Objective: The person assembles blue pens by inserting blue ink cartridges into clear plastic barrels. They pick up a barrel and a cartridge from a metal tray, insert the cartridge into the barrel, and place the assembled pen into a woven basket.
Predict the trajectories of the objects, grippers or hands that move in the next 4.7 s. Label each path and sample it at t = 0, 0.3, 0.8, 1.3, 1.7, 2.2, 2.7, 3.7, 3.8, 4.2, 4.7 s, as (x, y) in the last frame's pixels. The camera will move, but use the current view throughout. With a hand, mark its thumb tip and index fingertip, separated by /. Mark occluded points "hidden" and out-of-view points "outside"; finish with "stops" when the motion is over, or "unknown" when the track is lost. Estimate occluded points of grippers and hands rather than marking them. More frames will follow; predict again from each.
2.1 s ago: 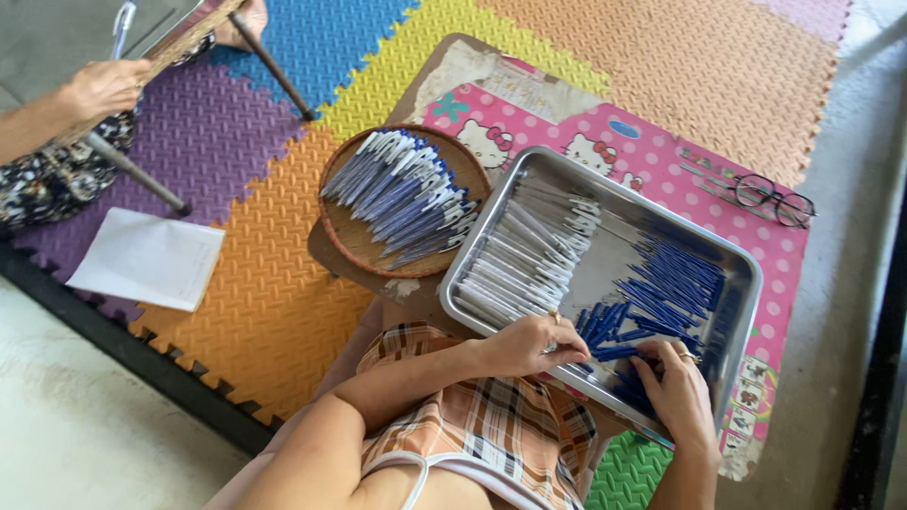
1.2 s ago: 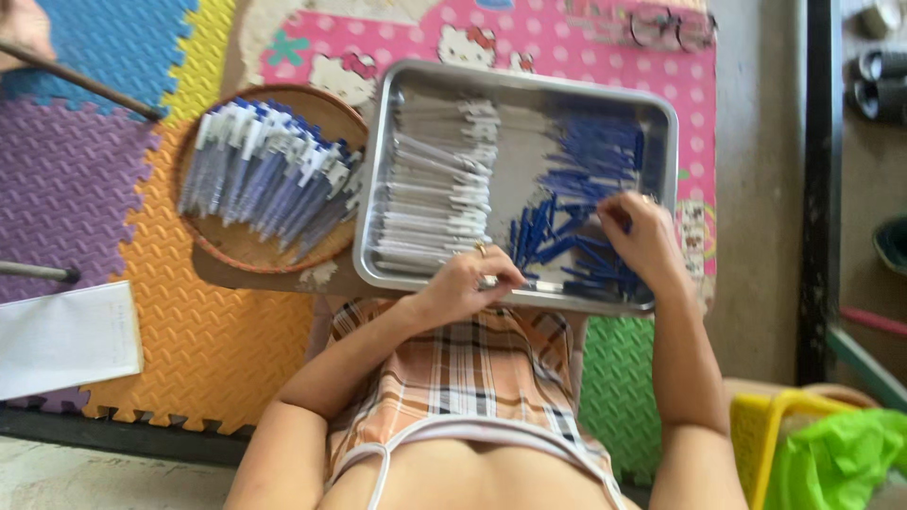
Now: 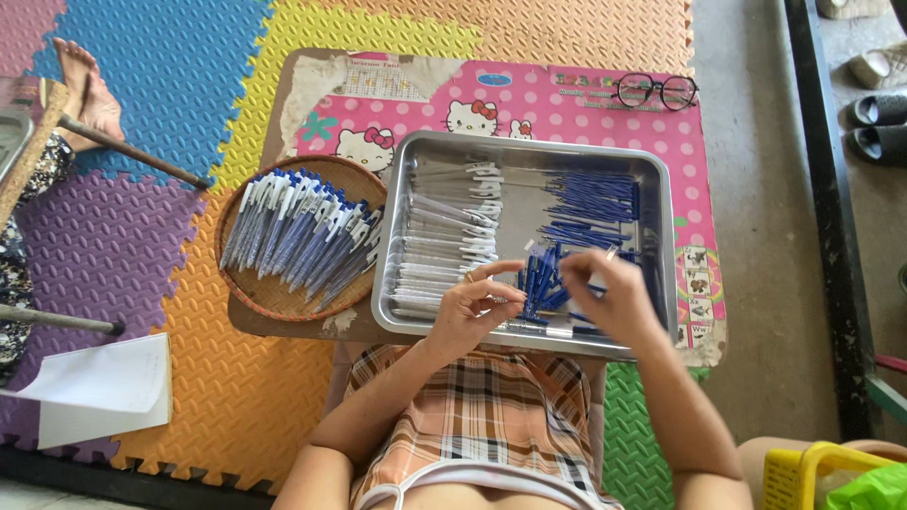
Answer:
thin blue ink cartridge: (570, 265) (553, 299) (579, 300) (564, 301) (541, 290) (644, 297) (579, 285) (532, 242) hidden hidden hidden
clear pen barrel with white clip: hidden hidden hidden hidden hidden hidden (472, 256) (497, 295) (499, 287) (462, 281) (459, 286)
left hand: (523, 307)/(526, 298) (504, 298)/(505, 291) (492, 287)/(481, 261) (499, 296)/(491, 270) (521, 293)/(527, 257) (446, 234)/(445, 244) (451, 253)/(461, 251) (483, 314)/(499, 293) (489, 305)/(503, 283) (458, 307)/(462, 282) (458, 308)/(460, 283)
right hand: (562, 274)/(556, 267) (545, 306)/(541, 297) (613, 321)/(596, 299) (593, 315)/(574, 302) (574, 286)/(558, 277) (670, 304)/(659, 291) (606, 295)/(598, 283) (535, 247)/(528, 208) (534, 250)/(508, 214) (607, 241)/(590, 219) (574, 301)/(569, 291)

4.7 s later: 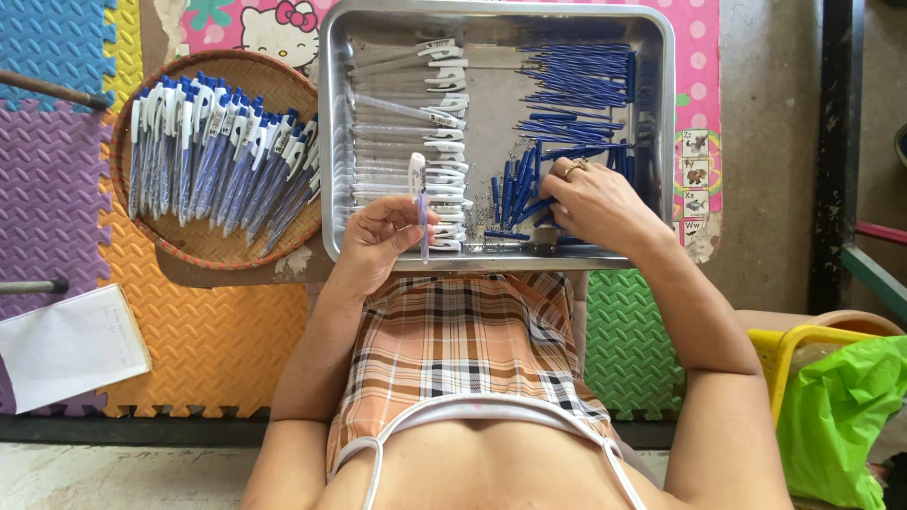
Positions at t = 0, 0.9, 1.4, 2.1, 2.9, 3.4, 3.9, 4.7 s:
clear pen barrel with white clip: (421, 207) (444, 184) (472, 184) (487, 213) (498, 241) (496, 246) (485, 245) (478, 261)
blue pen plunger: hidden (554, 187) (526, 212) (584, 184) (604, 165) (572, 164) (568, 154) (594, 199)
left hand: (424, 233)/(422, 204) (444, 216)/(442, 181) (468, 220)/(476, 181) (482, 254)/(485, 212) (480, 275)/(493, 235) (476, 280)/(490, 243) (458, 281)/(479, 240) (449, 297)/(463, 253)
right hand: (556, 207)/(551, 196) (548, 196)/(548, 176) (532, 235)/(521, 223) (628, 180)/(596, 171) (638, 158)/(625, 126) (581, 146)/(566, 139) (583, 135)/(557, 134) (620, 198)/(585, 174)

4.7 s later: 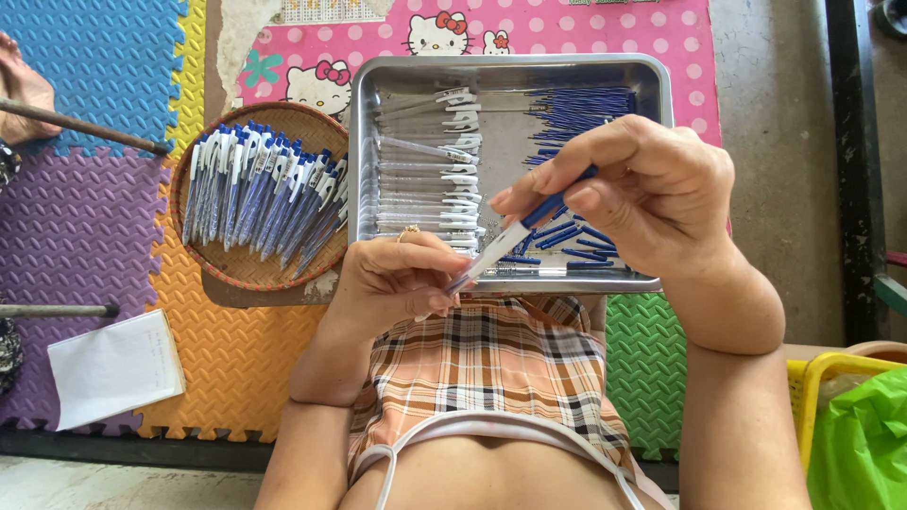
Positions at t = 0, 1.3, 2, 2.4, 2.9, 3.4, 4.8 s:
clear pen barrel with white clip: (475, 268) (479, 259) (479, 255) (480, 247) (483, 235) (485, 230) (500, 265)
blue pen plunger: (557, 198) (553, 179) (541, 174) (519, 159) (515, 151) (509, 154) (543, 238)
left hand: (448, 301)/(460, 261) (449, 296)/(467, 255) (458, 285)/(474, 255) (462, 278)/(478, 251) (464, 272)/(480, 244) (475, 265)/(486, 235) (478, 279)/(483, 265)
right hand: (575, 195)/(551, 179) (571, 177)/(545, 168) (544, 162)/(528, 164) (508, 166)/(491, 171) (528, 162)/(496, 130) (509, 193)/(486, 139) (498, 272)/(501, 237)

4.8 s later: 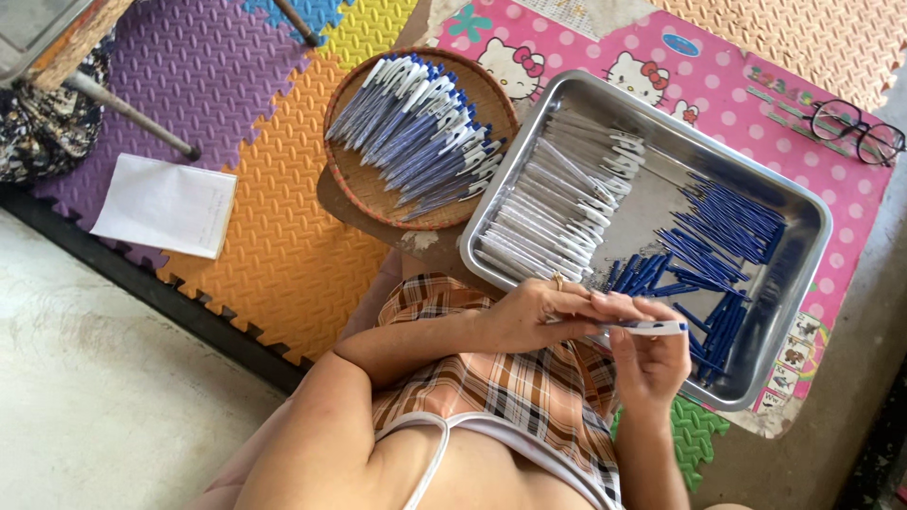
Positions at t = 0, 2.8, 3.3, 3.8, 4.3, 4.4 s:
thin blue ink cartridge: hidden hidden hidden (723, 276) (713, 316) (715, 317)
left hand: (598, 328)/(611, 319) (573, 191)/(592, 181) (584, 202)/(592, 203) (606, 265)/(612, 251) (601, 281)/(611, 276) (602, 281)/(612, 278)
right hand: (612, 330)/(635, 303) outside/(525, 478) (691, 301)/(696, 285) (728, 292)/(726, 282) (703, 342)/(712, 323) (706, 347)/(734, 319)

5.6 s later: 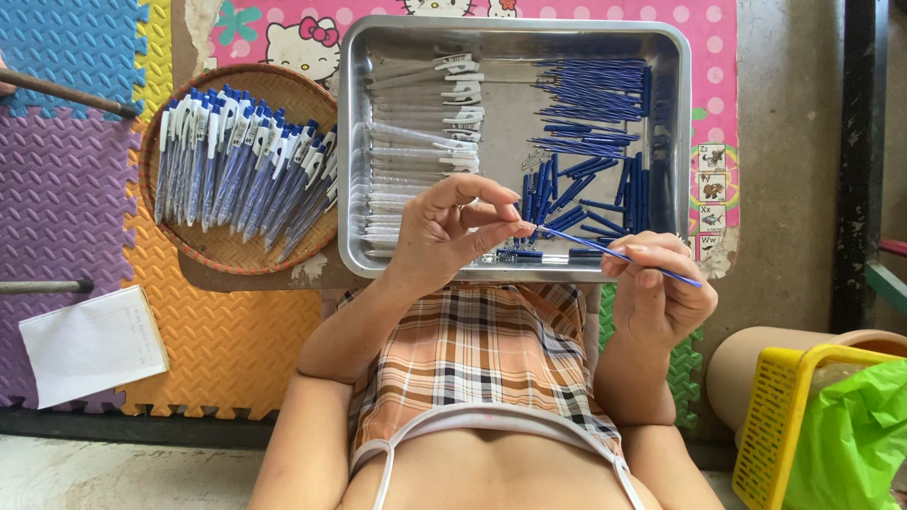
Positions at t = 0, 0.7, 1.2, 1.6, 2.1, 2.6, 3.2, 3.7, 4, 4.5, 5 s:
thin blue ink cartridge: (618, 255) (598, 253) (606, 251) (634, 246) (625, 211) (629, 212) hidden hidden hidden hidden hidden
clear pen barrel with white clip: (418, 72) (418, 72) (418, 72) (417, 57) (461, 125) (501, 208) (492, 225) (489, 219) (494, 205) (493, 217) (501, 263)
blue pen plunger: hidden hidden hidden hidden hidden hidden hidden (609, 196) (565, 216) (549, 228) (604, 214)
left hand: (518, 231)/(514, 197) (528, 250)/(534, 229) (509, 242)/(533, 220) (408, 80)/(419, 69) (444, 127)/(469, 113) (479, 212)/(511, 200) (496, 254)/(490, 216) (489, 246)/(479, 212) (503, 229)/(493, 195) (513, 243)/(501, 204) (506, 275)/(507, 248)
right hand: (648, 275)/(630, 254) (620, 261)/(596, 249) (623, 247)/(613, 235) (650, 243)/(643, 236) (653, 223)/(653, 206) (654, 220)/(651, 208) (574, 167)/(536, 136) (625, 205)/(623, 194) (574, 235)/(570, 211) (558, 232)/(561, 218) (644, 207)/(634, 194)

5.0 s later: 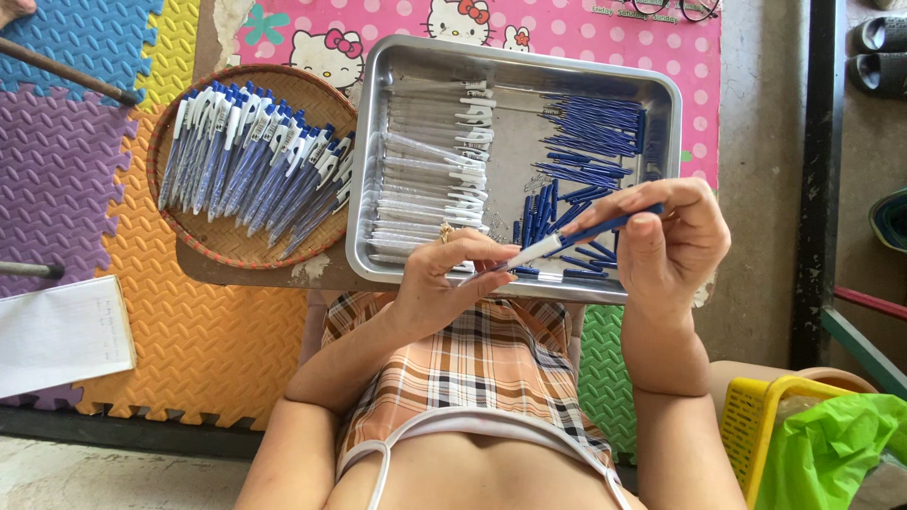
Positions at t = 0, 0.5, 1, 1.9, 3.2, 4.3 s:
clear pen barrel with white clip: (519, 259) (528, 270) (545, 256) (546, 252) (526, 247) (481, 253)
blue pen plunger: (611, 224) (608, 232) (594, 215) (592, 210) (577, 208) hidden
left hand: (511, 279)/(515, 253) (516, 295)/(521, 265) (527, 293)/(536, 251) (527, 310)/(541, 269) (517, 267)/(521, 243) (495, 265)/(507, 253)
right hand: (649, 218)/(638, 209) (627, 227)/(619, 215) (581, 224)/(575, 220) (604, 234)/(577, 192) (518, 257)/(493, 220) (521, 254)/(531, 206)

